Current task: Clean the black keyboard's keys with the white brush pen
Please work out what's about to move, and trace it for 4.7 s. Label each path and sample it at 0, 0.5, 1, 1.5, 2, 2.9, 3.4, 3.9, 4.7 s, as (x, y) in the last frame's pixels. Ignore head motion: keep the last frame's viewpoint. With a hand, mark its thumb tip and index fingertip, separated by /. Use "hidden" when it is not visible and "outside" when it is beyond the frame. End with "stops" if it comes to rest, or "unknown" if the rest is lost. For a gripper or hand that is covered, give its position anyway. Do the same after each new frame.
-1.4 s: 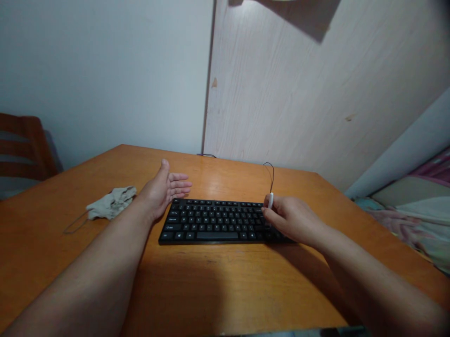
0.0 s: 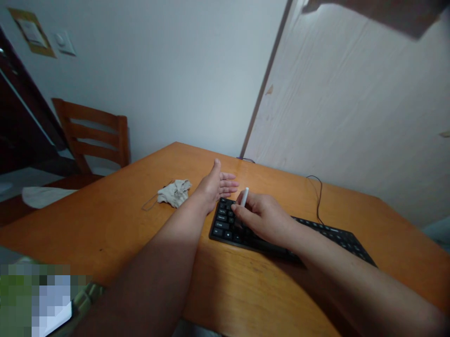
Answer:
white brush pen: (242, 204) (229, 200) (255, 204) (318, 212) (317, 214) (279, 207) (254, 203) (242, 200) (251, 192)
right hand: (235, 208)/(241, 216) (220, 202)/(219, 214) (246, 205)/(249, 213) (309, 213)/(311, 224) (311, 218)/(317, 228) (271, 209)/(273, 219) (247, 204)/(251, 213) (233, 202)/(236, 210) (242, 190)/(243, 198)

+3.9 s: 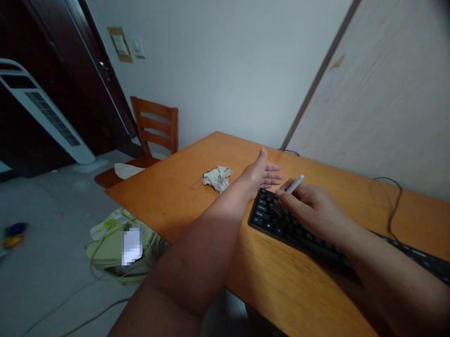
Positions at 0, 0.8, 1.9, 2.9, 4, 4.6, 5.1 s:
white brush pen: (288, 192) (301, 184) (288, 200) (299, 213) (286, 211) (292, 195) (291, 191)
right hand: (278, 192)/(278, 201) (289, 181)/(289, 190) (281, 203)/(276, 206) (288, 214)/(288, 225) (280, 213)/(277, 219) (283, 198)/(282, 201) (284, 191)/(285, 198)

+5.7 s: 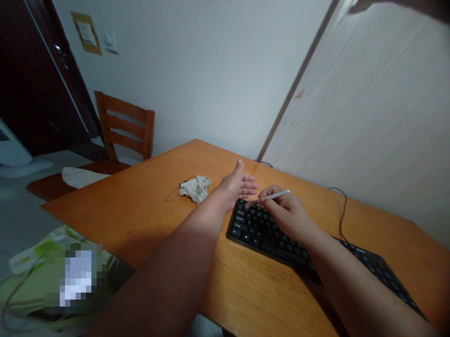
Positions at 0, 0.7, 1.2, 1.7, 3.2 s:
white brush pen: (266, 198) (256, 190) (256, 186) (263, 189) (280, 196)
right hand: (260, 198)/(261, 205) (251, 190)/(252, 198) (250, 187)/(251, 193) (257, 188)/(258, 193) (272, 195)/(273, 202)

